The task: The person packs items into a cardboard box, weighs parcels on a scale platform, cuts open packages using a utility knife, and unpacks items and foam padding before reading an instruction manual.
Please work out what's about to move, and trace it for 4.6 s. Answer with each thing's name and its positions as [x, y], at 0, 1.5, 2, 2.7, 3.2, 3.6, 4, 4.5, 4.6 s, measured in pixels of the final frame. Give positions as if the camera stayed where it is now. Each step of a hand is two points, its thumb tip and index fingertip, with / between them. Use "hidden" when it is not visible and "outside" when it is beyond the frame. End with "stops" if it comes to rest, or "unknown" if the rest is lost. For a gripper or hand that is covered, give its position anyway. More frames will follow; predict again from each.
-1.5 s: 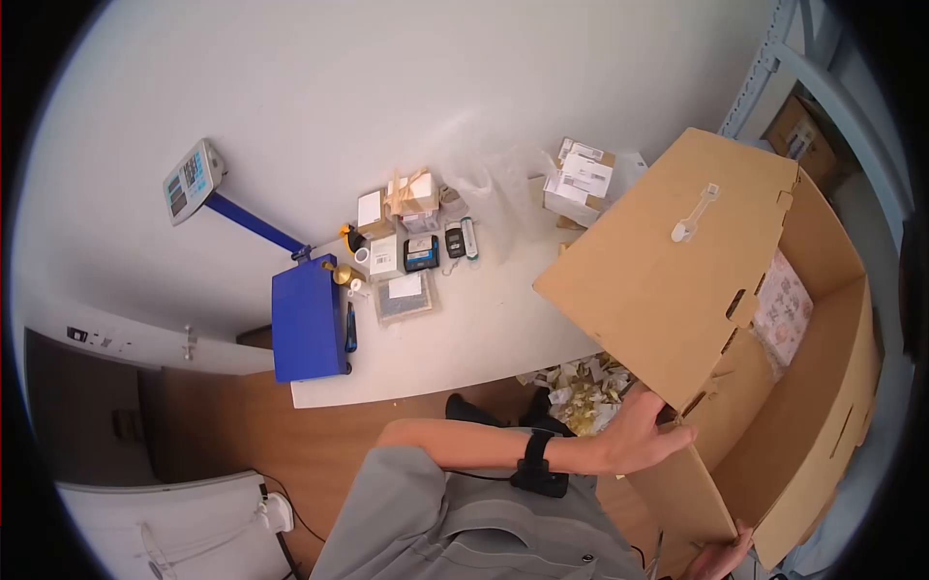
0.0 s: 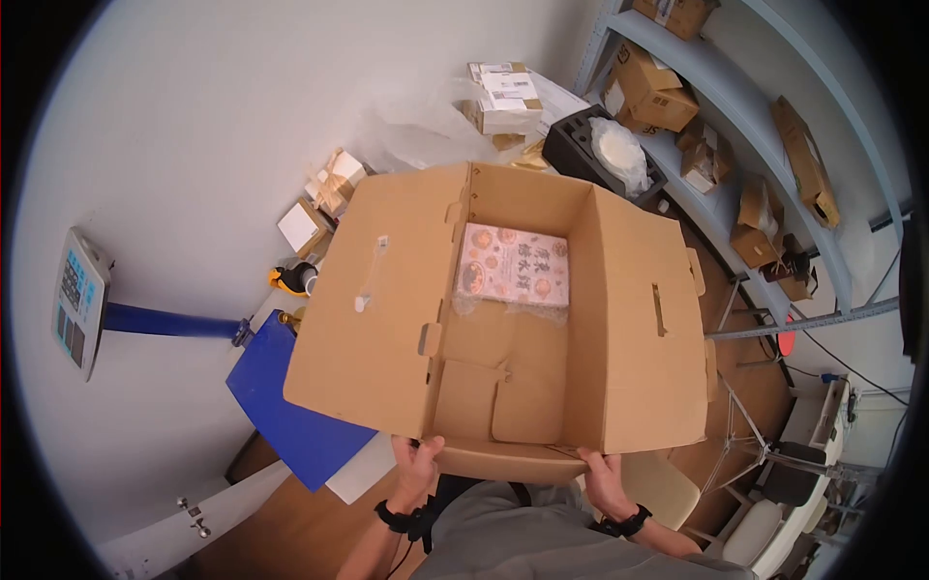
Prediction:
large cardboard box with handle: [508, 326] [499, 323] [471, 312] [468, 321] [471, 321] [466, 323] [467, 319] [473, 314] [476, 315]
pink patterned package in bubble wrap: [514, 268] [514, 268] [514, 268] [514, 268] [514, 268] [511, 275] [503, 280] [435, 364] [448, 364]
left hand: [433, 438]/[429, 421] [385, 403]/[387, 393] [345, 363]/[343, 354] [330, 351]/[321, 340] [344, 359]/[330, 352] [349, 369]/[326, 359] stops
right hand: [580, 450]/[579, 434] [591, 207]/[589, 201] [586, 213]/[595, 198] [541, 366]/[517, 369] [560, 296]/[566, 279] [508, 258]/[524, 233] [500, 265]/[499, 255] [438, 348]/[429, 337] [440, 342]/[435, 332]

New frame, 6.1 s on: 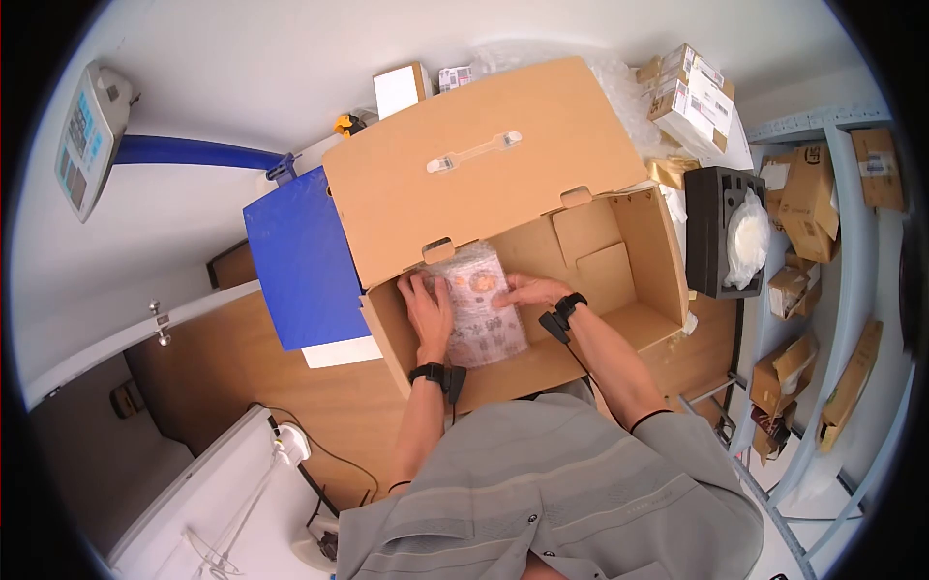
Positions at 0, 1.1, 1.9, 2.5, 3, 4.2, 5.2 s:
pink patterned package in bubble wrap: [472, 304] [471, 309] [468, 308] [459, 303] [471, 302] [454, 297] [454, 297]
black foam insert holding a bagged white item: [726, 232] [726, 232] [726, 232] [726, 232] [721, 231] [622, 340] [572, 279]
left hand: [440, 280]/[422, 268] [432, 287]/[409, 273] [434, 302]/[408, 290] [445, 306]/[412, 300] [470, 312]/[440, 283] [489, 331]/[507, 287] [488, 277]/[511, 274]
right hand: [491, 303]/[487, 295] [483, 240]/[488, 246] [488, 260]/[504, 255] [601, 285]/[619, 262] [723, 279]/[714, 275] [724, 334]/[717, 298] [640, 270]/[651, 248]

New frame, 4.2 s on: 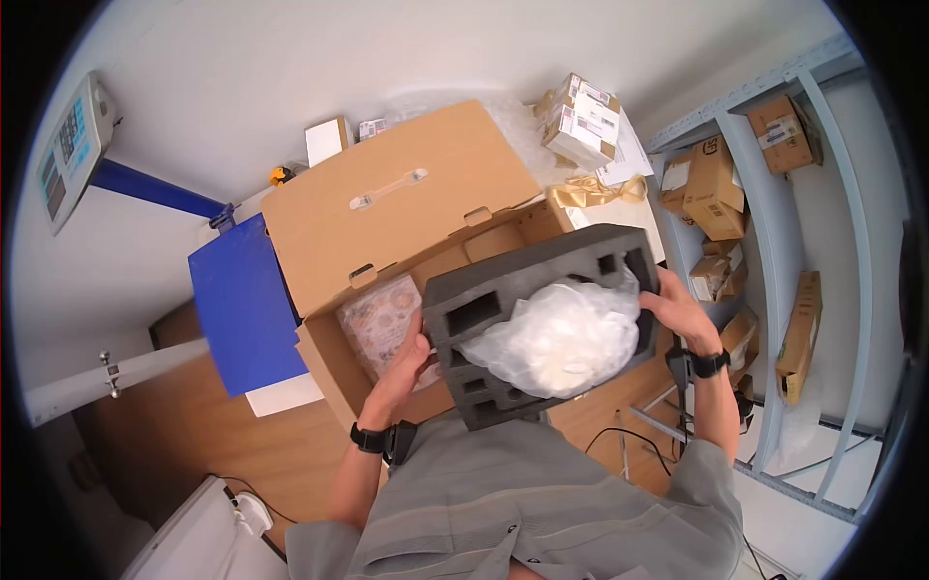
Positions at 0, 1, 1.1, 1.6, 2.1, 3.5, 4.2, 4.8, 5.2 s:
black foam insert holding a bagged white item: [540, 325] [491, 295] [491, 296] [490, 295] [493, 300] stops
small white paper slip: [579, 217] [579, 217] [579, 217] [579, 217] [579, 217] [579, 217] [579, 217] [577, 218] [605, 221]
left hand: [416, 333]/[430, 303] [414, 303]/[436, 302] [417, 304]/[437, 305] [430, 302]/[425, 298] [436, 328]/[429, 313] [365, 360]/[346, 331] [328, 392]/[313, 383] stops
right hand: [637, 301]/[623, 273] [552, 275]/[559, 255] [553, 277]/[561, 257] [545, 274]/[557, 249] [563, 267]/[574, 239] [616, 293]/[603, 271] [668, 382]/[680, 369] [580, 225]/[588, 214] [613, 234]/[611, 219]

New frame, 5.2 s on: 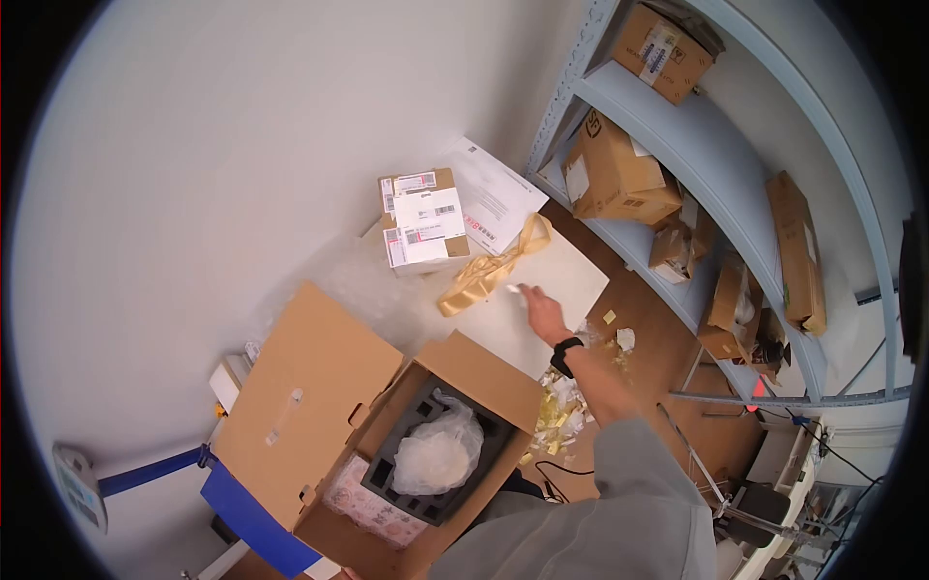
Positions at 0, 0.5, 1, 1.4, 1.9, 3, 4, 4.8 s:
large cardboard box with handle: [406, 457] [406, 457] [406, 457] [406, 457] [406, 457] [407, 470] [405, 460] [389, 467]
small parcel with white shipping labels: [424, 219] [424, 219] [451, 158] [419, 204] stops
left hand: [348, 568]/[342, 563] [349, 571]/[346, 567] [355, 567]/[348, 564] [351, 569]/[347, 567] outside/[365, 579] outside outside/[394, 571] [284, 517]/[271, 498]
right hand: [531, 304]/[520, 289] [472, 259]/[492, 240] [500, 171]/[489, 174] [462, 197]/[463, 195] [533, 292]/[527, 290] [520, 488]/[508, 489] [562, 389]/[552, 374] [487, 485]/[482, 468]

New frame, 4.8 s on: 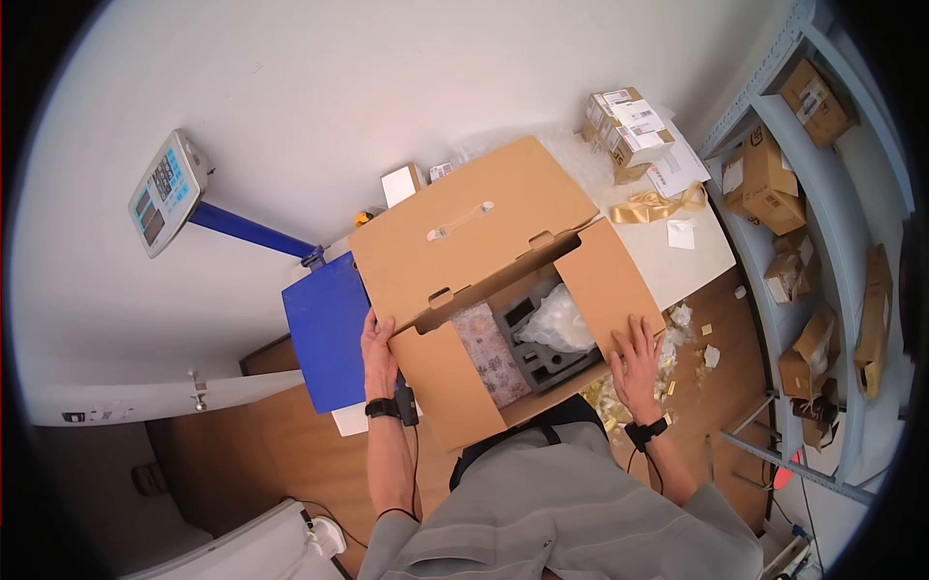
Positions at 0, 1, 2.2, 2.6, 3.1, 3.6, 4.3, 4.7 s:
large cardboard box with handle: [515, 322] [521, 338] [538, 357] [536, 370] [523, 333] [515, 326] [528, 336] [529, 338]
left hand: [391, 318]/[382, 302] [416, 358]/[401, 351] [421, 388]/[410, 337] [419, 388]/[408, 342] [379, 362]/[381, 334] [412, 345]/[392, 324] [428, 334]/[411, 318] [432, 329]/[417, 314]
right hand: [613, 355]/[617, 336] [586, 376]/[558, 372] [630, 479]/[619, 481] [644, 455]/[647, 439] [505, 338]/[524, 313] [606, 285]/[623, 258] [561, 249]/[563, 228] [564, 247]/[562, 224]

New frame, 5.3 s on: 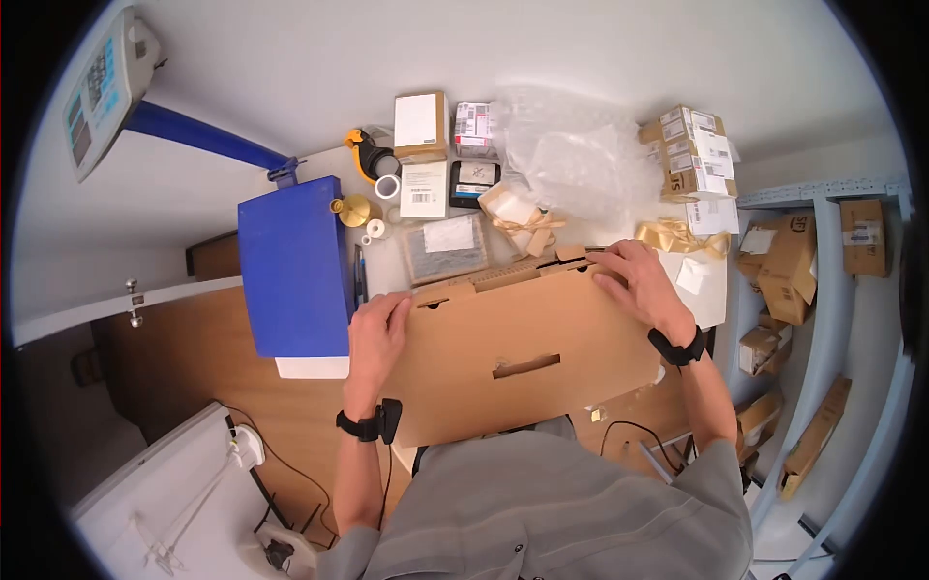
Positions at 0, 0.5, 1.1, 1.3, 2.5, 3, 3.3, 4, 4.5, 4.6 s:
large cardboard box with handle: [520, 348] [527, 336] [506, 335] [504, 330] [490, 323] [489, 320] stops
left hand: [406, 302]/[405, 296] [412, 309]/[411, 297] [410, 311]/[410, 301] [413, 315]/[415, 301] [409, 323]/[412, 301] [404, 322]/[405, 306] stops
right hand: [602, 278]/[596, 257] [605, 276]/[593, 258] [599, 267]/[595, 253] [593, 267]/[588, 250] [452, 275]/[449, 270] [448, 274]/[453, 271] [449, 275]/[450, 270] [446, 280]/[452, 274] [432, 290]/[439, 276] [431, 291]/[437, 276]

